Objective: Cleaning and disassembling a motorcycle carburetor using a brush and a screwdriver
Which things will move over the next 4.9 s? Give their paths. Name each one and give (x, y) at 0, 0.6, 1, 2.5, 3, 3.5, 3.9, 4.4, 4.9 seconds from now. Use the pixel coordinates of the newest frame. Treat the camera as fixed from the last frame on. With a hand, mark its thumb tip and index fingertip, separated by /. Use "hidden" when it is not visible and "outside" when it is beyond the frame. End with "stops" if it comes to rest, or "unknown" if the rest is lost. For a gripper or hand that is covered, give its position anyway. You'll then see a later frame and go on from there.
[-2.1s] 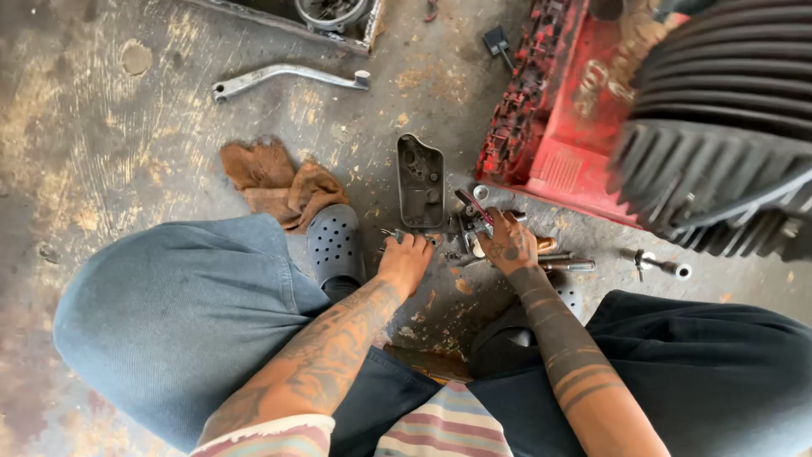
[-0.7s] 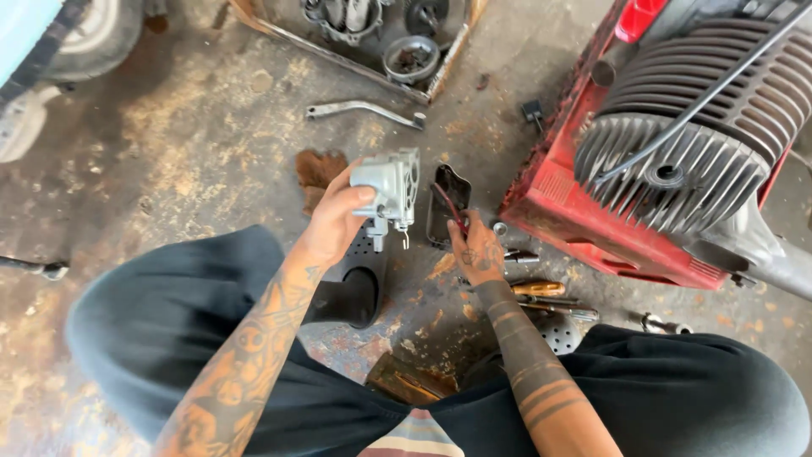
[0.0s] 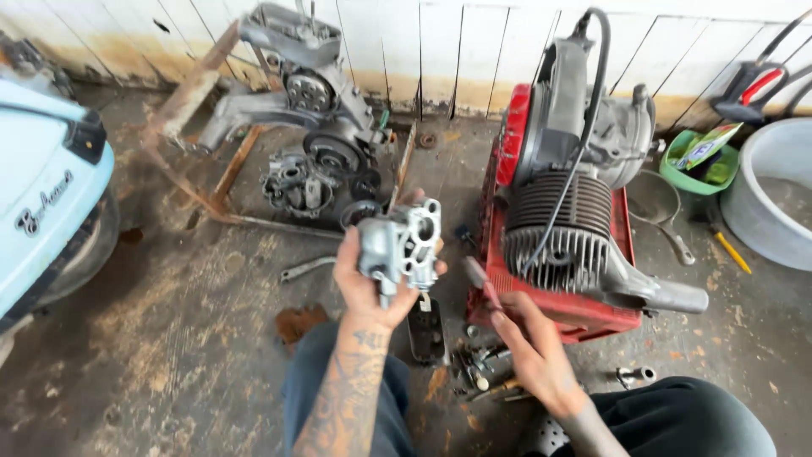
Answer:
silver metal carburetor body: (401, 249) (425, 249) (433, 266) (420, 259) (426, 262) (430, 271) (439, 275) (439, 259) (454, 277)
red toothbrush: (488, 292) (483, 294) (500, 270) (482, 289) (469, 298) (523, 257) (513, 268) (537, 259) (535, 264)
left hand: (352, 229)/(419, 195) (388, 238)/(441, 202) (400, 242)/(454, 221) (379, 238)/(438, 214) (387, 239)/(446, 219) (392, 242)/(458, 220) (404, 251)/(455, 239) (433, 290)/(438, 206) (476, 316)/(452, 221)
right hand: (498, 320)/(490, 309) (492, 301)/(498, 281) (506, 278)/(519, 270) (489, 290)/(503, 287) (475, 300)/(491, 291) (526, 264)/(541, 259) (515, 272)/(522, 269) (541, 261)/(552, 261) (537, 271)/(550, 267)

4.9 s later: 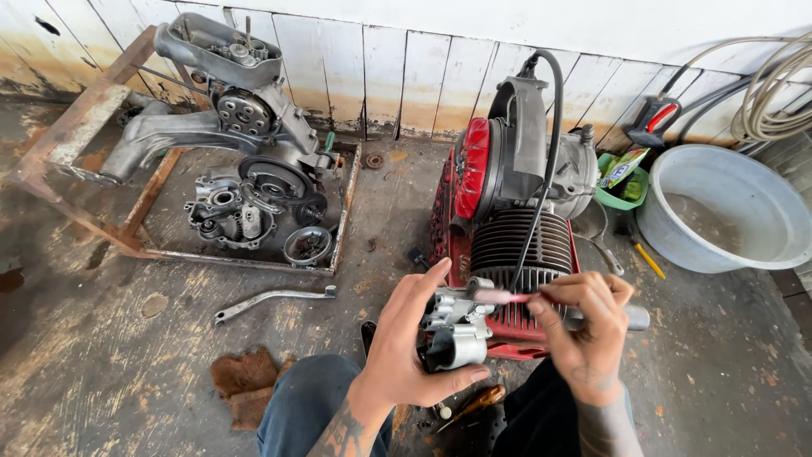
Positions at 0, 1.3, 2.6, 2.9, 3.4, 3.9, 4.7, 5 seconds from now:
silver metal carburetor body: (457, 328) (448, 324) (465, 327) (454, 330) (456, 350) (413, 309) (434, 318) (429, 334)
red toothbrush: (527, 298) (516, 295) (526, 297) (520, 299) (514, 309) (543, 301) hidden hidden
left hand: (485, 371)/(449, 264) (478, 345)/(444, 269) (501, 383)/(473, 284) (403, 289)/(462, 298) (443, 321)/(485, 302) (384, 281)/(422, 254) (451, 326)/(436, 276) (452, 351)/(440, 290)
right hand: (529, 305)/(543, 302) (520, 300)/(537, 289) (492, 320)/(481, 310) (492, 327)/(478, 310) (487, 337)/(468, 324) (552, 307)/(503, 288) (490, 328)/(487, 317) (498, 346)/(495, 349)

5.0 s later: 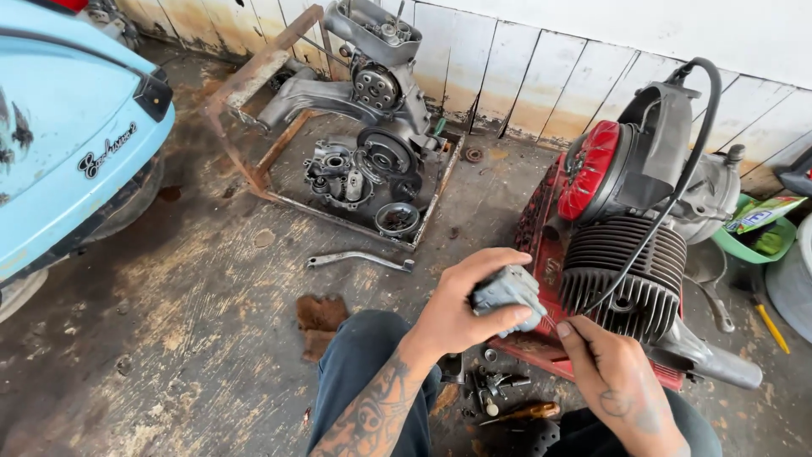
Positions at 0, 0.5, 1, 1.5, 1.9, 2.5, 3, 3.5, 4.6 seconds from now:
silver metal carburetor body: (507, 298) (511, 294) (497, 281) (483, 268) (475, 288) (485, 317) (485, 311) (478, 303) (471, 318)
red toothbrush: hidden (554, 319) (558, 295) (543, 301) (529, 325) (572, 333) (566, 337) (570, 350) (584, 372)
left hand: (527, 319)/(527, 262) (526, 307)/(528, 258) (501, 271)/(513, 247) (477, 254)/(494, 224) (459, 262)/(489, 250) (466, 283)/(492, 281) (458, 271)/(497, 272) (457, 283)/(484, 261) (449, 288)/(484, 275)
right hand: (567, 337)/(562, 340) (556, 324)/(555, 319) (567, 308)/(575, 298) (563, 335)/(559, 304) (555, 366)/(544, 328) (595, 347)/(594, 342) (606, 386)/(591, 336) (599, 393)/(598, 362) (615, 411)/(616, 380)

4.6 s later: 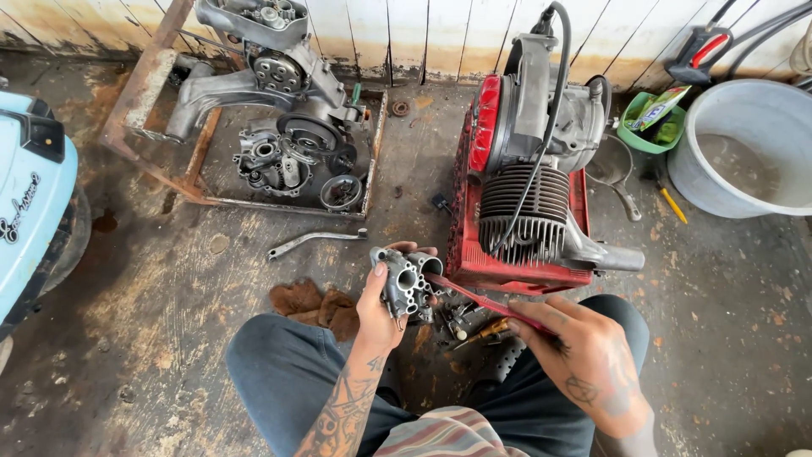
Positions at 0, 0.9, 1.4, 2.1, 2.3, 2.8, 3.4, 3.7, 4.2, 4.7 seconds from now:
silver metal carburetor body: (406, 283) (429, 319) (400, 300) (408, 298) (405, 298) (404, 299) (393, 287) (389, 278) (393, 284) (434, 291)
red toothbrush: (492, 306) (523, 368) (497, 347) (487, 340) (490, 345) (495, 342) (483, 342) (460, 344) (496, 337) (535, 333)
left hand: (381, 264)/(411, 244) (392, 306)/(443, 279) (362, 284)/(403, 256) (378, 280)/(411, 252) (374, 279)/(407, 252) (371, 278)/(409, 253) (354, 267)/(393, 249) (345, 263)/(380, 240) (344, 261)/(393, 239) (398, 249)/(450, 251)
right hand: (517, 329)/(516, 306) (566, 396)/(571, 392) (514, 382)/(524, 365) (479, 363)/(481, 338) (490, 373)/(495, 355) (489, 376)/(493, 349) (479, 364)/(483, 348) (457, 365)/(458, 350) (502, 370)/(500, 353) (546, 360)/(544, 347)

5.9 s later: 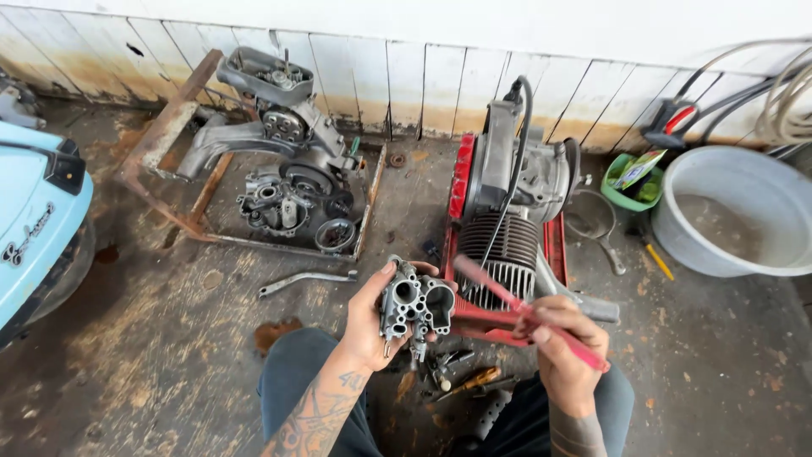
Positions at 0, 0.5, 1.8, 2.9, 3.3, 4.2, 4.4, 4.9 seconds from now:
silver metal carburetor body: (416, 306) (422, 268) (395, 258) (392, 241) (396, 255) (398, 279) (394, 278) (406, 283)
red toothbrush: (524, 310) (523, 260) (460, 289) (438, 270) (431, 278) (443, 298) (450, 305) (449, 314)
left hand: (388, 263)/(432, 269) (393, 231)/(439, 232) (360, 227)/(407, 227) (354, 209)/(397, 207) (354, 223)/(395, 226) (365, 251)/(406, 251) (365, 256)/(398, 246) (399, 269)/(414, 256)
right hand: (539, 335)/(540, 319) (528, 278)/(526, 265) (462, 310)/(461, 293) (434, 282)/(434, 276) (429, 291)/(428, 285) (453, 337)/(447, 328) (467, 337)/(464, 320) (461, 345)/(447, 310)

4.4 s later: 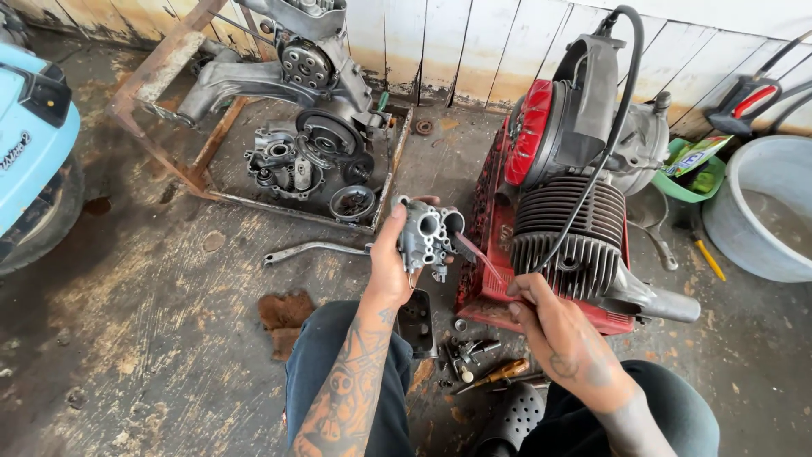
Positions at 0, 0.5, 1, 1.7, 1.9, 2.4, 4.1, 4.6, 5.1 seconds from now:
silver metal carburetor body: (429, 237) (444, 244) (432, 232) (436, 248) (427, 267) (424, 276) (431, 340) (440, 340) (444, 323)
red toothbrush: (496, 274) (495, 285) (477, 268) (512, 284) (488, 293) (473, 295) (444, 280) (455, 283) (473, 267)
left hand: (397, 207)/(436, 200) (440, 226)/(456, 213) (395, 200)/(436, 195) (400, 215)/(448, 214) (391, 238)/(437, 240) (391, 241)/(434, 243) unknown
right hand: (516, 314)/(513, 293) (509, 323)/(493, 280) (494, 319)/(488, 270) (524, 292)/(515, 273) (499, 294)/(497, 279) (483, 301)/(482, 289) (451, 328)/(424, 307) (461, 329)/(434, 309) (452, 328)/(450, 282)

